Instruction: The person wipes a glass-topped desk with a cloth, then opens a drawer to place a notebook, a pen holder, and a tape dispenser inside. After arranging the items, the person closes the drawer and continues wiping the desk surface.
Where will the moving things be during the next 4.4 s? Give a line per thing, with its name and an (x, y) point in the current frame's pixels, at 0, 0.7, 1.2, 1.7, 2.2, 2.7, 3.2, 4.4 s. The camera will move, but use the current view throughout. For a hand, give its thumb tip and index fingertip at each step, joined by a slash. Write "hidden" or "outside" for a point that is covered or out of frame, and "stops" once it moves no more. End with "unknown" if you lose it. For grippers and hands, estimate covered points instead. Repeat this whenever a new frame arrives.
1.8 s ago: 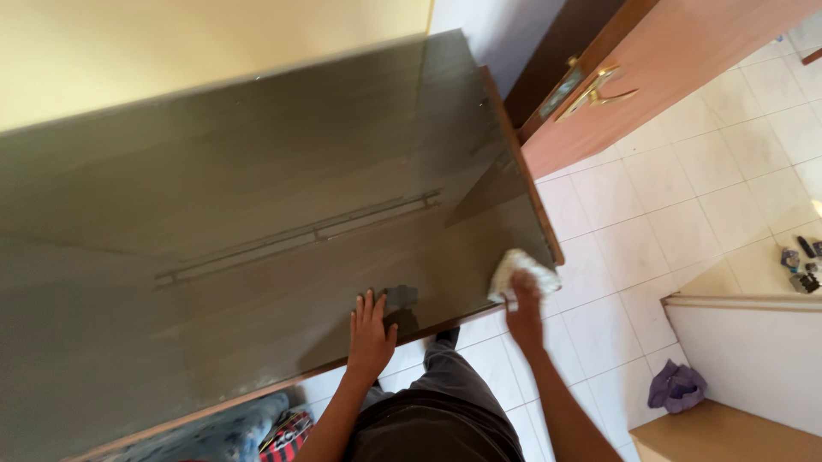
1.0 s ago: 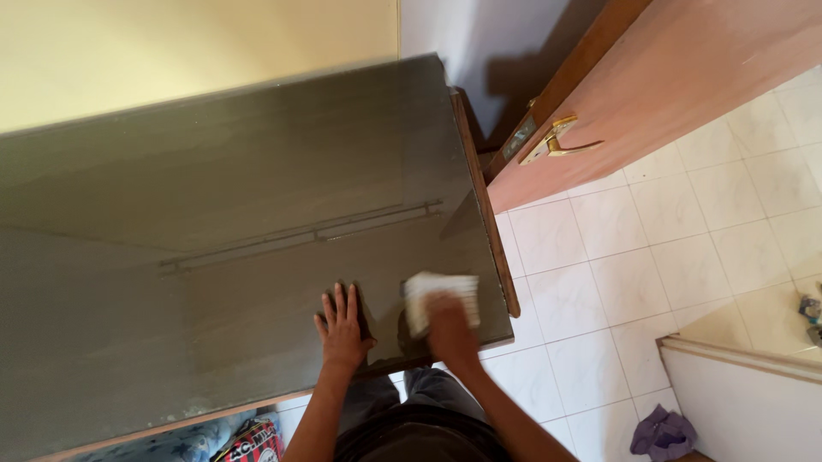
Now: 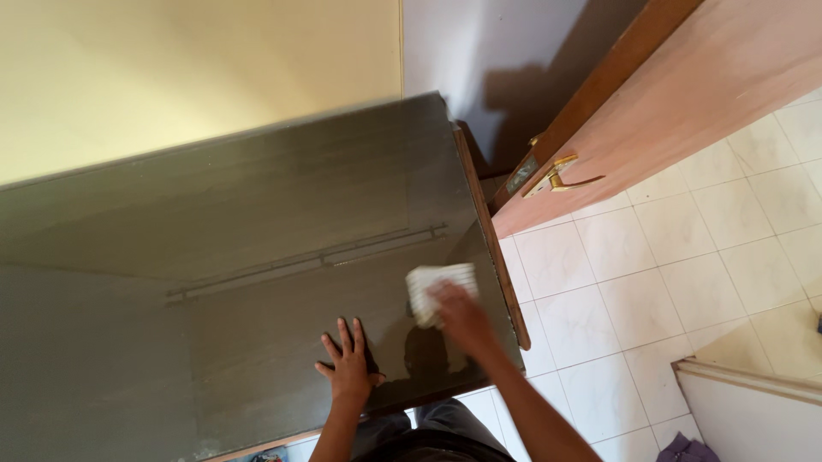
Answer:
white checkered cloth: (441, 293) (477, 306) (435, 330) (347, 331) (372, 341) (213, 405) (254, 381) (166, 420)
left hand: (382, 382)/(355, 320) (380, 367)/(355, 322) (434, 354)/(437, 322) (358, 349)/(347, 327) (396, 351)/(381, 329) (241, 401)/(214, 384) (277, 388)/(258, 363) (196, 412)/(166, 400)
right hand: (442, 315)/(429, 295) (472, 328)/(464, 302) (451, 344)/(444, 326) (473, 337)/(469, 315) (423, 318)/(418, 296) (346, 352)/(341, 316) (329, 374)/(316, 326) (300, 350)/(301, 344)

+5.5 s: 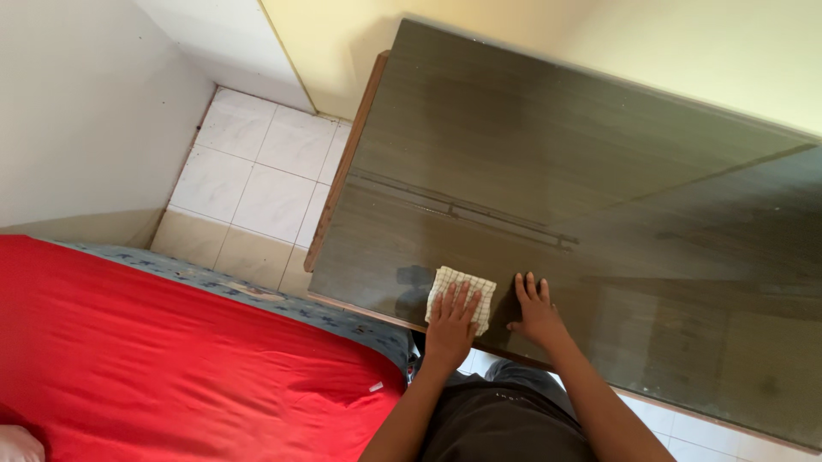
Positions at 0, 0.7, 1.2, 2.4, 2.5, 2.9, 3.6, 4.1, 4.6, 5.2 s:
white checkered cloth: (460, 299) (417, 292) (321, 275) (433, 308) (472, 323) (318, 280) (363, 272) (478, 286) (346, 237) (434, 247)
left hand: (472, 321)/(472, 288) (432, 310)/(428, 288) (344, 280)/(323, 258) (445, 324)/(439, 293) (476, 348)/(481, 313) (348, 286)/(324, 262) (387, 287)/(370, 259) (489, 313)/(490, 279) (378, 241)/(355, 218) (456, 265)/(446, 233)
right hand: (510, 329)/(519, 275) (512, 328)/(520, 276) (515, 329)/(523, 280) (517, 320)/(523, 279) (520, 317)/(524, 279) (519, 320)/(524, 280) (521, 320)/(522, 281) (517, 312)/(519, 283) (520, 307)/(521, 278) (508, 283)/(509, 273)

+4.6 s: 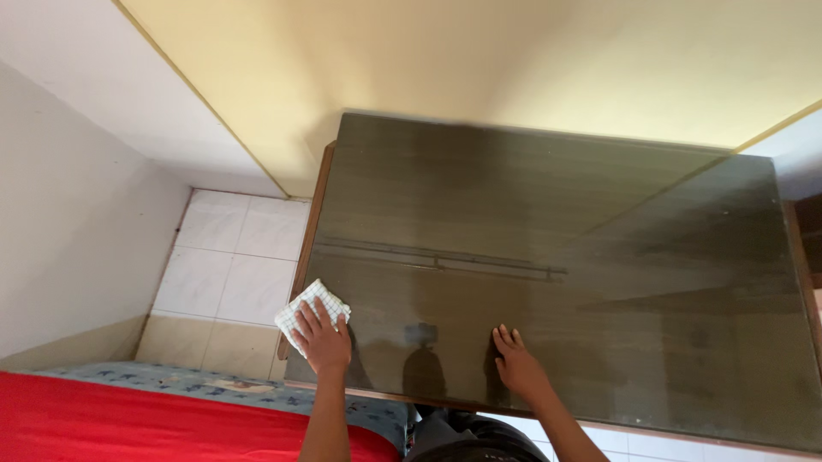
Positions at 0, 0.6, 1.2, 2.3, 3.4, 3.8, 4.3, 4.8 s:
white checkered cloth: (312, 317) (398, 313) (352, 289) (351, 223) (364, 214) (477, 216) (367, 213) (364, 223)
left hand: (344, 316)/(319, 297) (422, 327)/(407, 297) (370, 309)/(359, 280) (356, 238)/(357, 217) (354, 224)/(342, 201) (361, 224)/(349, 201) (358, 227)/(350, 202) (357, 231)/(357, 219)
right hand: (499, 360)/(495, 329) (484, 337)/(485, 325) (416, 312)/(423, 298) (366, 248)/(371, 227) (362, 238)/(361, 221) (458, 227)/(472, 210) (365, 233)/(365, 212) (380, 240)/(386, 223)

